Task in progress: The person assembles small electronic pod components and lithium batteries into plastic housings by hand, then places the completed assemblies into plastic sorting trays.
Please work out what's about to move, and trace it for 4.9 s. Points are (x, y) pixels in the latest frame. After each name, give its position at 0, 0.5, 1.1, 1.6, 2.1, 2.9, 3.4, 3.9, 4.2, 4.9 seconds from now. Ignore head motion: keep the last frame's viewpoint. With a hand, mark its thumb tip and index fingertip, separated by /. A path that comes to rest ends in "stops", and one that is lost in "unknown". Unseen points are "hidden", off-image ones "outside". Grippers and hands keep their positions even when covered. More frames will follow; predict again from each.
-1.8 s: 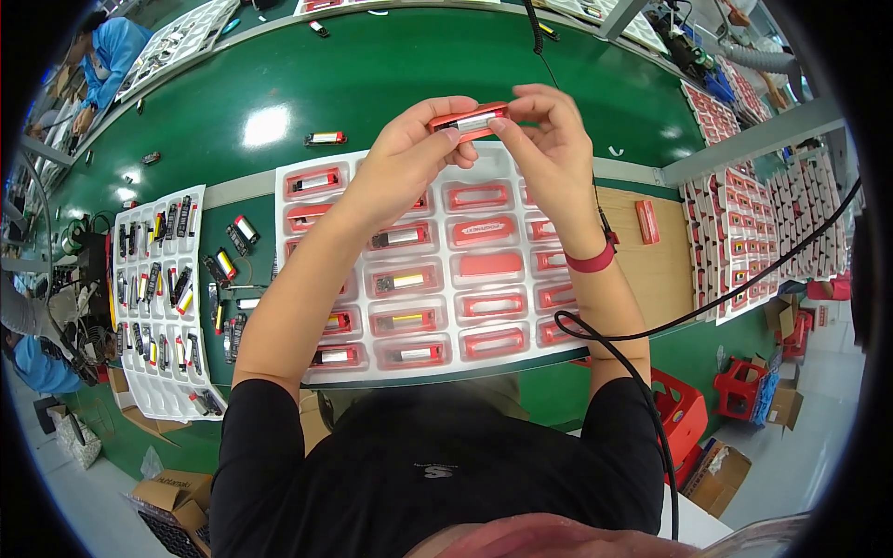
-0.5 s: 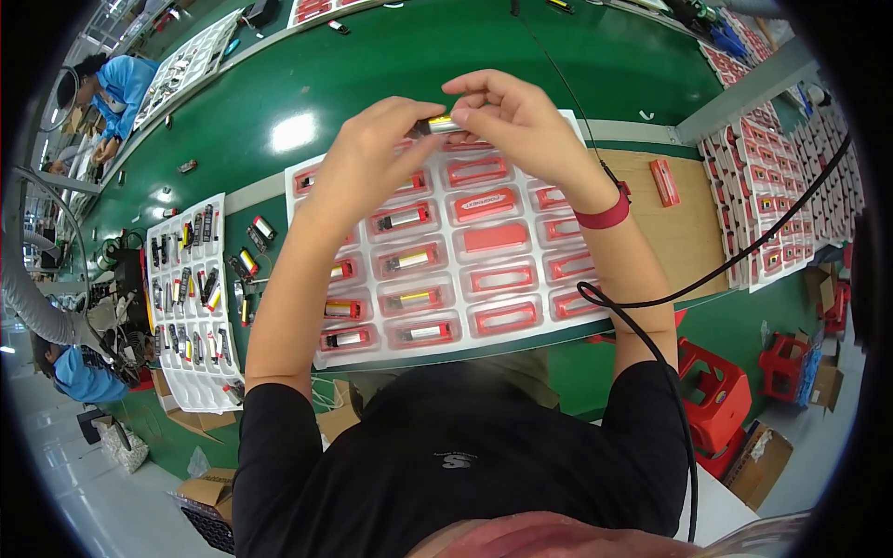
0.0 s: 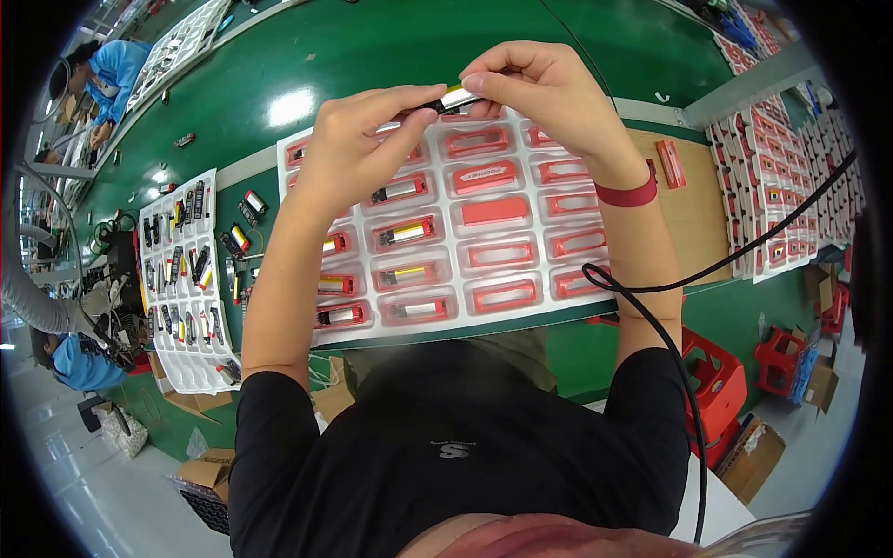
yellow battery module: (453, 98) (522, 55) (432, 75) (424, 82) (421, 81) hidden hidden (479, 140) (473, 138) (480, 140)
red plastic housing: (477, 141) (485, 140) (405, 90) (426, 85) (426, 80) (451, 77) (449, 88) (482, 142) (473, 140) (481, 140)
silver battery module: (184, 139) (184, 139) (184, 139) (184, 139) (184, 139) (184, 139) (184, 139) (249, 105) (254, 78) (436, 77)
left hand: (427, 117)/(438, 90) (468, 144)/(469, 131) (429, 108)/(428, 65) (439, 109)/(443, 58) (438, 103)/(444, 55) (426, 95)/(438, 54) (424, 104)/(436, 64) (243, 109)/(244, 88) (254, 88)/(255, 78) (441, 119)/(437, 70)
right hand: (473, 81)/(465, 81) (524, 51)/(521, 45) (479, 72)/(473, 54) (470, 74)/(467, 59) (465, 78)/(461, 59) (489, 83)/(473, 47) (485, 90)/(467, 62) (502, 127)/(505, 123) (495, 124)/(494, 116) (492, 77)/(478, 61)

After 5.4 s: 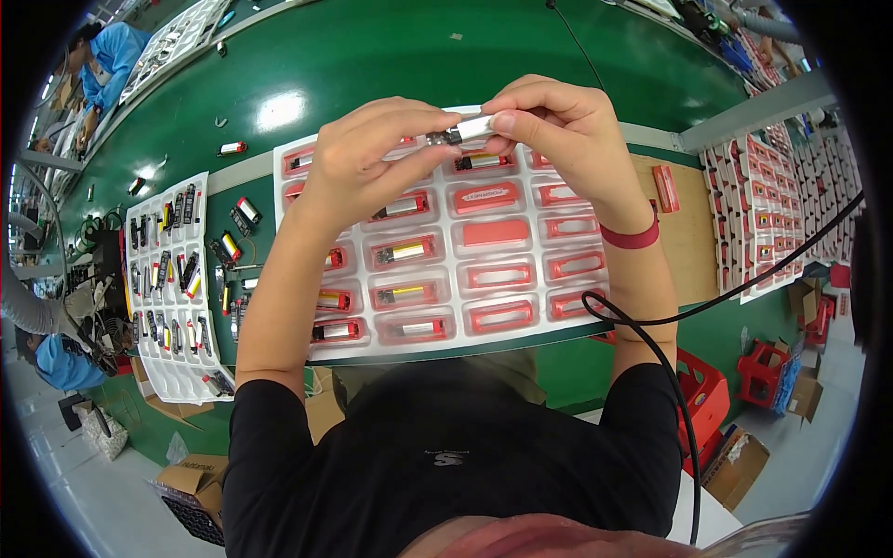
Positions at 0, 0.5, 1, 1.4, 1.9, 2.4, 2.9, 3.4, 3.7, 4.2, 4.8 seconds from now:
silver battery module: (465, 131) (468, 134) (543, 107) (516, 113) (529, 99) (462, 111) (448, 113) (470, 147) (479, 162) (488, 194) (488, 194)
red plastic housing: (486, 195) (486, 195) (486, 195) (494, 198) (489, 165) (444, 108) (445, 104) (455, 113) (481, 162) (488, 194) (488, 194)
silver battery module: (232, 146) (232, 146) (232, 146) (232, 146) (232, 146) (232, 146) (232, 146) (232, 146) (284, 113) (332, 88) (496, 126)
left hand: (446, 149)/(450, 117) (429, 145)/(441, 121) (468, 202)/(474, 180) (460, 202)/(468, 191) (473, 173)/(487, 147) (405, 118)/(438, 86) (436, 124)/(454, 94) (431, 135)/(446, 96) (376, 123)/(380, 93) (335, 104)/(338, 87) (441, 148)/(450, 125)
right hand: (501, 118)/(489, 111) (485, 120)/(475, 114) (542, 86)/(535, 83) (528, 94)/(521, 89) (555, 94)/(545, 73) (505, 108)/(499, 87) (488, 109)/(491, 89) (496, 117)/(482, 91) (508, 153)/(503, 142) (505, 150)/(509, 140) (499, 129)/(483, 108)

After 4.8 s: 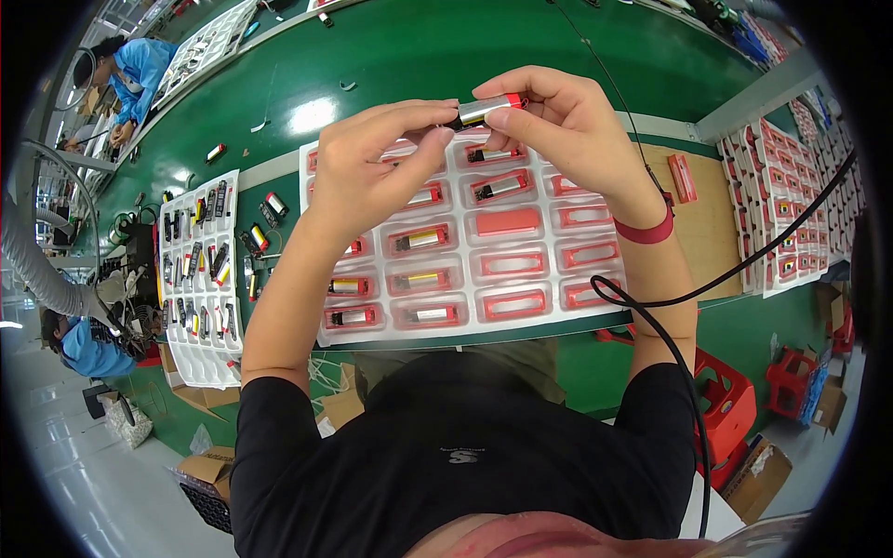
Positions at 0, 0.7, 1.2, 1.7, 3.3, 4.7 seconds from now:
silver battery module: (484, 110) (510, 66) (488, 92) (456, 110) hidden (500, 133)
red plastic housing: (507, 220) (512, 219) (466, 144) (446, 123) (456, 120) (508, 135)
left hand: (441, 137)/(447, 115) (495, 216)/(498, 196) (454, 159)/(461, 132) (411, 121)/(454, 98) (423, 133)/(441, 100) (388, 109)/(389, 77)
right hand: (492, 116)/(479, 98) (525, 63)/(515, 53) (525, 93)/(502, 73) (491, 103)/(488, 86) (493, 125)/(466, 98) (534, 151)/(530, 135)

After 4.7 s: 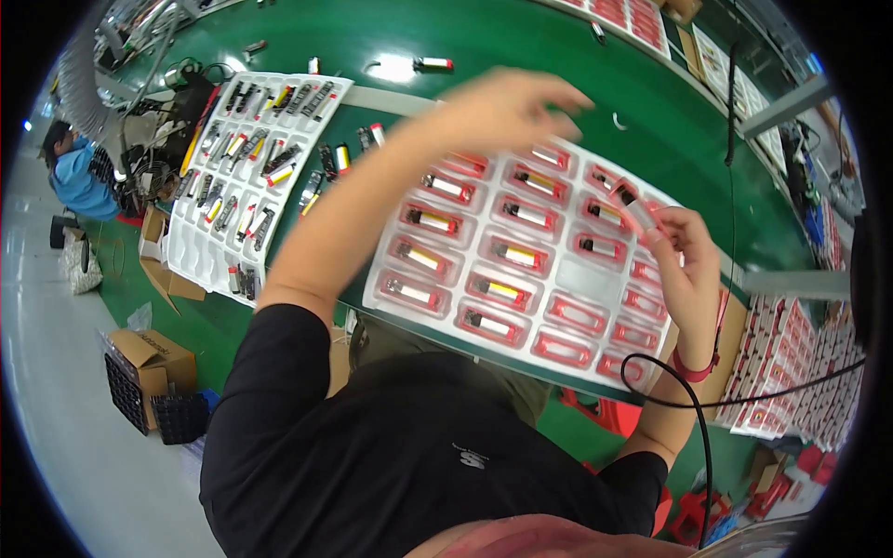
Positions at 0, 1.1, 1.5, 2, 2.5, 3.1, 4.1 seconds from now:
silver battery module: (635, 206) (585, 273) stops
red plastic housing: (636, 209) (585, 273) stops
silver battery module: (434, 64) (695, 227) (678, 228) (739, 259) (725, 252) (654, 207) hidden
red plastic housing: (576, 315) (576, 315) (576, 315) (576, 315) (584, 195) (618, 185) (639, 190)
left hand: (557, 124)/(568, 96) (611, 201)/(628, 179) (601, 193)/(605, 173) (591, 294)/(606, 269) (592, 187)/(604, 179) (616, 152)/(642, 170) (615, 207)/(639, 187)
right hand: (653, 237)/(655, 222) (658, 193)/(647, 181) (644, 200)/(636, 189) (710, 194)/(704, 183) (701, 212)/(697, 186) (659, 197)/(663, 181) (660, 205)/(664, 181)

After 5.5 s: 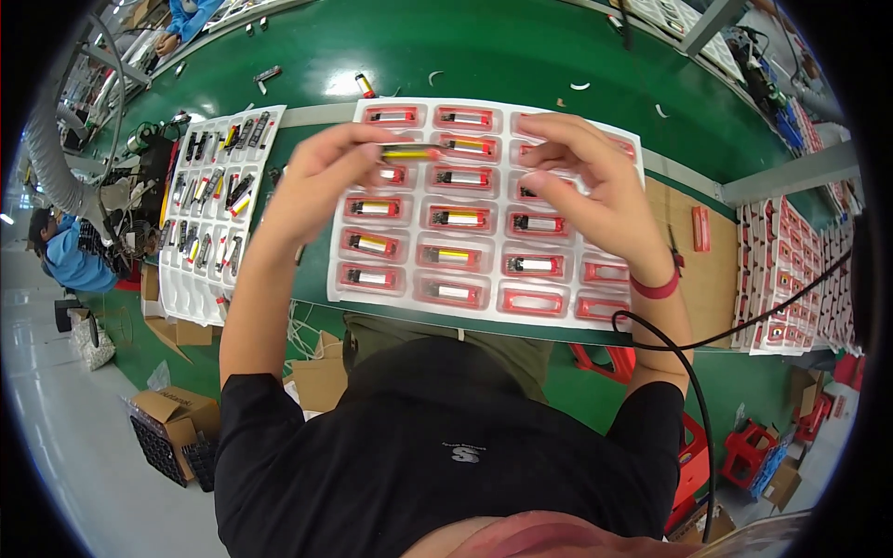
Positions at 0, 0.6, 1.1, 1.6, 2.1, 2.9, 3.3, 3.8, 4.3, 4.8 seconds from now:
yellow battery module: (409, 151) (535, 138) (528, 143) (566, 102) (560, 128) (542, 125) (542, 120) (530, 121) (536, 132) (531, 135)
red plastic housing: (532, 301) (532, 301) (532, 301) (546, 300) (499, 119) (534, 120) (536, 121) (527, 118) (533, 123) (529, 126)
left hand: (373, 149)/(390, 143) (500, 157)/(516, 117) (493, 151)/(505, 127) (523, 312)/(534, 299) (487, 107)/(503, 111) (509, 106)/(538, 105) (522, 121)/(540, 112) (518, 138)/(533, 116) (517, 134)/(531, 110) (511, 138)/(522, 114)
right hand: (533, 177)/(522, 143) (568, 142)/(555, 120) (562, 146)/(551, 132) (624, 102)/(615, 85) (596, 131)/(590, 106) (571, 124)/(567, 108) (565, 126)/(562, 108) (553, 128)/(552, 106) (559, 134)/(554, 113) (554, 140)/(553, 122)

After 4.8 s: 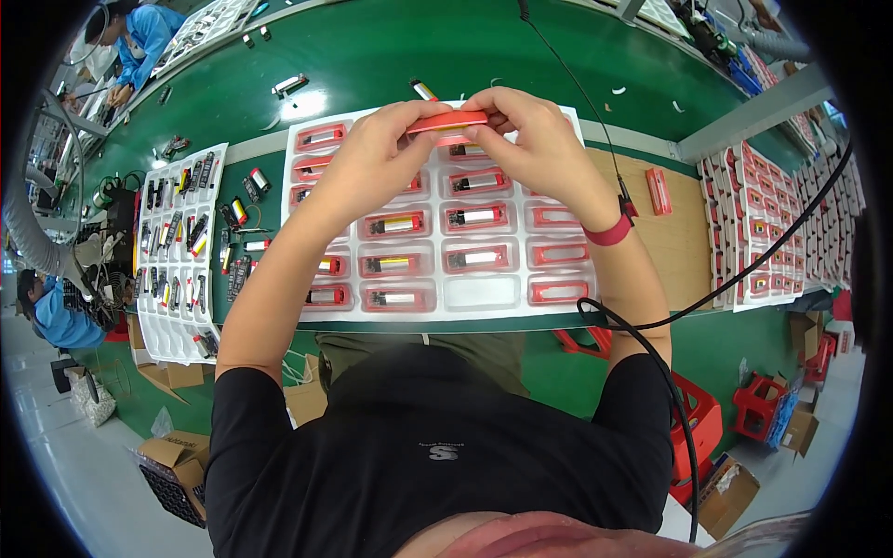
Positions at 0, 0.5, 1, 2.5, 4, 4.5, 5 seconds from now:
yellow battery module: (451, 130) (461, 141) (487, 121) (489, 275) (480, 298) stops
red plastic housing: (448, 121) (457, 161) (474, 148) (489, 276) (480, 298) stops
yellow battery module: (423, 91) (423, 91) (423, 91) (423, 91) (592, 71) (581, 61) (503, 76)
red plastic housing: (543, 124) (543, 124) (543, 124) (543, 124) (543, 124) (517, 90) (482, 80)
left hand: (430, 137)/(441, 110) (431, 161)/(447, 116) (451, 153)/(455, 116) (459, 272)/(467, 261) (538, 115)/(542, 95) (504, 96)/(520, 82) (491, 101)/(493, 61)
right hand: (474, 130)/(471, 112) (485, 160)/(490, 136) (490, 148)/(504, 111) (519, 263)/(514, 242) (584, 76)/(578, 67) (592, 63)/(581, 51) (535, 78)/(529, 67)

